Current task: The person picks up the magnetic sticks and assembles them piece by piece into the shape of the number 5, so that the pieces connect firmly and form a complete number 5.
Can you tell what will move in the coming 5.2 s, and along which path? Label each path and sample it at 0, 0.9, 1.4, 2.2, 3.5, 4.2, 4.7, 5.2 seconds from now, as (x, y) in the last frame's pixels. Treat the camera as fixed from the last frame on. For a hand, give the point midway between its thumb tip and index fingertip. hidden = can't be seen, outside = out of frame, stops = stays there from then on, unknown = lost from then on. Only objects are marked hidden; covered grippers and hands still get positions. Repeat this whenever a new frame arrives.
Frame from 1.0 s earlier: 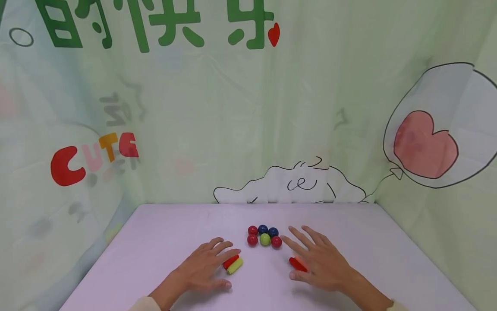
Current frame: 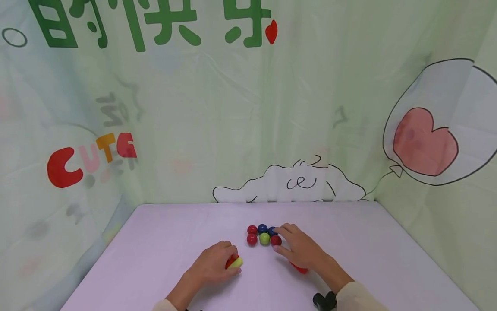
yellow magnetic stick: (235, 263) (237, 265) (237, 266) (240, 264) (261, 258) (267, 258) stops
red magnetic ball: (276, 241) (276, 241) (276, 244) (277, 251) (279, 256) stops
left hand: (250, 264) (250, 267) (250, 268) (253, 264) (274, 259) (279, 257) (277, 248) (276, 238)
right hand: (285, 239) (286, 244) (284, 245) (286, 252) (288, 256) stops

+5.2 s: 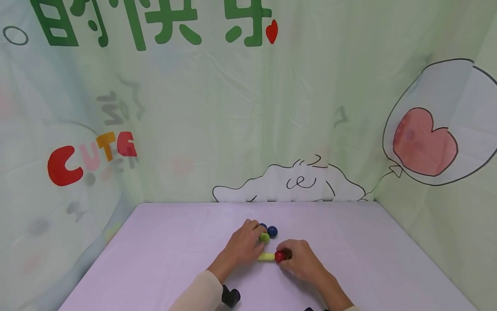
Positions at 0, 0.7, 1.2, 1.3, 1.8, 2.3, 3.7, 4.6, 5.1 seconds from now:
green magnetic ball: (265, 238) (266, 240) (263, 241) (261, 241) (252, 245) (251, 251) stops
left hand: (276, 237) (279, 241) (277, 241) (275, 240) (268, 245) (265, 252) (258, 250) (245, 258) (250, 261)

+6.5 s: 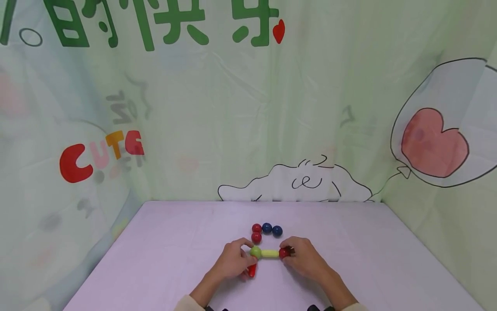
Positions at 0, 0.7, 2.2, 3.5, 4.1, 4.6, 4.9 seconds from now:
blue magnetic ball: (277, 231) (277, 231) (278, 234) (262, 272) (258, 280) stops
right hand: (293, 253) (287, 244) (286, 234) (269, 274) (265, 282) stops

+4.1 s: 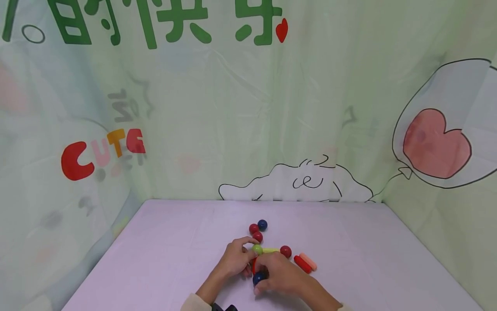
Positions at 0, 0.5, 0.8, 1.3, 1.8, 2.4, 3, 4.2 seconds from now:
left hand: (270, 248) (270, 248) (270, 249) (270, 248) (268, 251) (270, 268) (272, 272) (268, 278)
right hand: (266, 281) (266, 281) (266, 280) (267, 280) (274, 267) (285, 257) (295, 250) (305, 259)

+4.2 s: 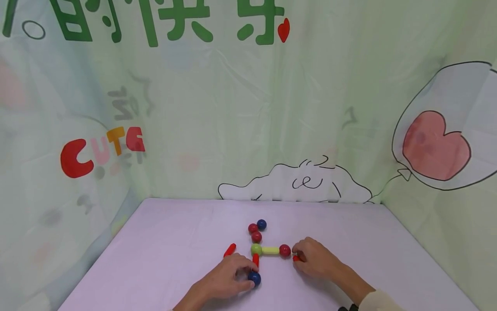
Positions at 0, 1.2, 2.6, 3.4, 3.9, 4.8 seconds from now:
red magnetic stick: (298, 259) (283, 269) (272, 278) stops
red magnetic ball: (256, 237) (256, 237) (256, 237) (256, 237) (256, 238) (269, 234)
right hand: (304, 259) (288, 271) (282, 262) (269, 238) (267, 238) (276, 234)

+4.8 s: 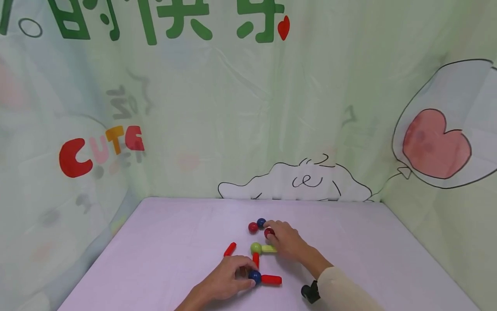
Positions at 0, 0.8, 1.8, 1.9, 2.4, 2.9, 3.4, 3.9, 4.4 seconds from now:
red magnetic ball: (269, 233) (276, 233) (291, 262) (290, 267) (288, 274) stops
right hand: (276, 233) (283, 232) (298, 262) (297, 267) (293, 274) (293, 271) (294, 271) (294, 271) (297, 255)

